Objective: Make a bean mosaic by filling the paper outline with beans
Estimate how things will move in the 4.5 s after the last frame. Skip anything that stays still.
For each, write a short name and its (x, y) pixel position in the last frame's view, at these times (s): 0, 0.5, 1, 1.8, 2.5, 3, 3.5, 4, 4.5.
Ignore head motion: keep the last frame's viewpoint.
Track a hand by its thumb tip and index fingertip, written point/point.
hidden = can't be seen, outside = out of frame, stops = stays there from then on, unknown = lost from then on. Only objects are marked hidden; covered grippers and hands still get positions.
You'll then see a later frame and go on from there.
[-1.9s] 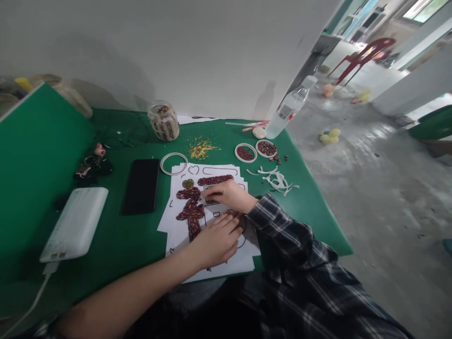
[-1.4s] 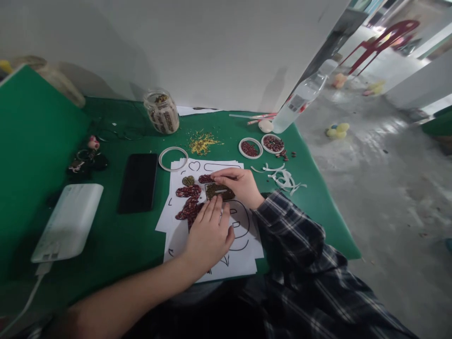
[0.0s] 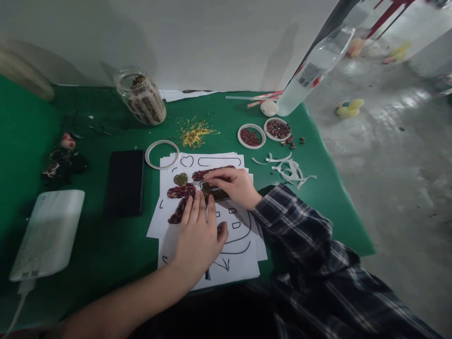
left hand: (224, 222)/(212, 196) (223, 223)/(213, 199) (218, 213)/(207, 192) (219, 217)/(212, 201) (222, 216)/(217, 198) (223, 216)/(218, 195) (225, 215)/(218, 190) stops
right hand: (211, 180)/(205, 178) (207, 186)/(192, 186) (207, 186)/(193, 181) (209, 176)/(209, 173) (209, 176)/(206, 173) (210, 175)/(208, 173) (213, 172)/(211, 168) (213, 181)/(206, 175) (213, 181)/(208, 174)

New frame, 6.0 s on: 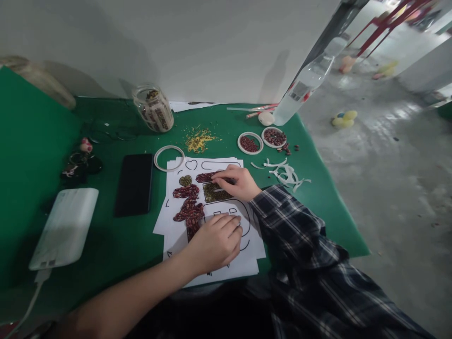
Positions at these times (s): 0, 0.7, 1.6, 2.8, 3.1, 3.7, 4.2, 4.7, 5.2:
left hand: (240, 242)/(242, 231) (228, 224)/(220, 202) (239, 243)/(244, 222) (240, 253)/(243, 247) (240, 254)/(243, 249) (240, 254)/(242, 249) (239, 256)/(237, 254) (239, 261)/(234, 255) (237, 257)/(231, 255)
right hand: (219, 180)/(212, 178) (218, 180)/(212, 178) (219, 180)/(213, 177) (207, 183)/(205, 183) (207, 185)/(203, 185) (206, 188)/(206, 191) (213, 144)/(210, 140) (188, 148)/(192, 143) (195, 142)/(195, 140)

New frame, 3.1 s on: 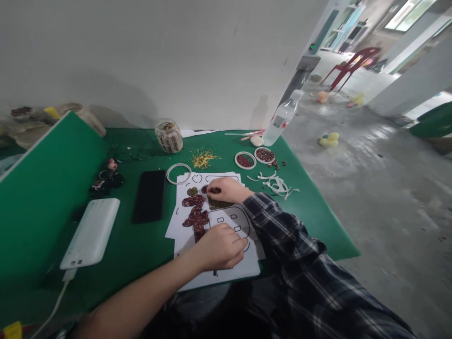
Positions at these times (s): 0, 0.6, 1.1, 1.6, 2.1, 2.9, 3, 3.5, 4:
left hand: (242, 249)/(244, 246) (241, 249)/(243, 246) (241, 251)/(239, 250) (241, 256)/(237, 252) (239, 253)/(234, 252) (227, 220)/(230, 208) (225, 218)/(228, 206) (223, 214)/(223, 201) (222, 213)/(222, 201)
right hand: (211, 194)/(207, 194) (211, 196)/(210, 199) (215, 160)/(212, 157) (194, 165)/(198, 160) (201, 160)/(200, 158) (212, 188)/(209, 188) (211, 189)/(208, 190) (212, 190)/(207, 192) (212, 186)/(209, 188)

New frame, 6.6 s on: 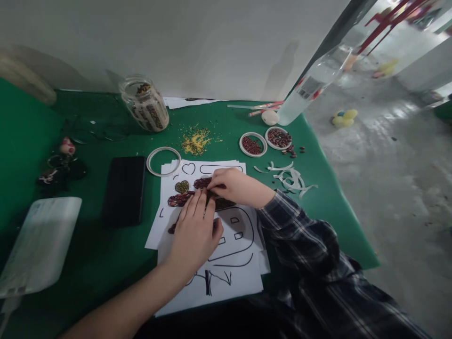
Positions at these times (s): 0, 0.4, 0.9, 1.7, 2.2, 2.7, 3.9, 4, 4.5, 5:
left hand: (217, 218)/(214, 198) (218, 218)/(217, 200) (226, 225)/(227, 209) (236, 242)/(237, 233) (237, 244)/(236, 236) (236, 242)/(235, 235) (234, 226)/(210, 193) (236, 229)/(214, 194) (233, 234)/(217, 198) (222, 224)/(215, 197)
right hand: (214, 188)/(207, 192) (216, 182)/(210, 185) (215, 182)/(212, 181) (198, 193)/(199, 195) (203, 191)/(199, 194) (208, 196)/(202, 198) (264, 186)/(248, 176) (249, 206)/(237, 187) (233, 224)/(227, 198) (234, 220)/(230, 193)

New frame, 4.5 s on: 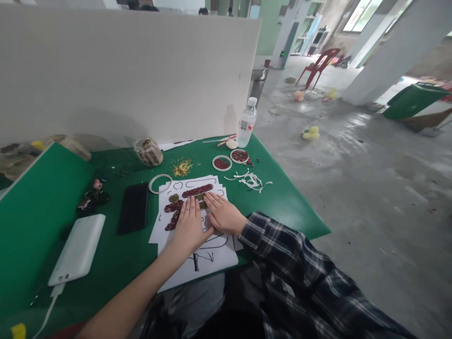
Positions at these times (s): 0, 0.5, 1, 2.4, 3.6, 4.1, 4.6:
left hand: (211, 224)/(197, 200) (200, 214)/(195, 199) (192, 214)/(191, 210) (205, 218)/(192, 203) (209, 224)/(191, 201) (207, 221)/(188, 198) (220, 242)/(214, 212)
right hand: (209, 215)/(204, 198) (208, 211)/(204, 194) (204, 208)/(203, 190) (204, 208)/(204, 191) (209, 200)/(206, 186) (215, 196)/(210, 184) (215, 197)/(211, 185)

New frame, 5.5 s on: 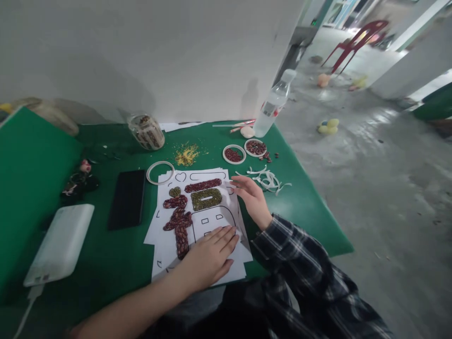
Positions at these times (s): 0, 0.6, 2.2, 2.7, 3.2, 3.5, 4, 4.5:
bunch of white paper strips: (268, 180) (268, 180) (257, 177) (272, 181) (265, 182) (265, 180) (268, 178) (267, 181)
left hand: (233, 260)/(241, 238) (241, 235)/(238, 224) unknown
right hand: (235, 189)/(234, 179) (277, 163)/(274, 161) (256, 174)/(255, 176) (267, 189)/(265, 176) (254, 179)/(253, 177) (253, 178)/(254, 181) (250, 179)/(251, 177) (254, 178)/(258, 178)

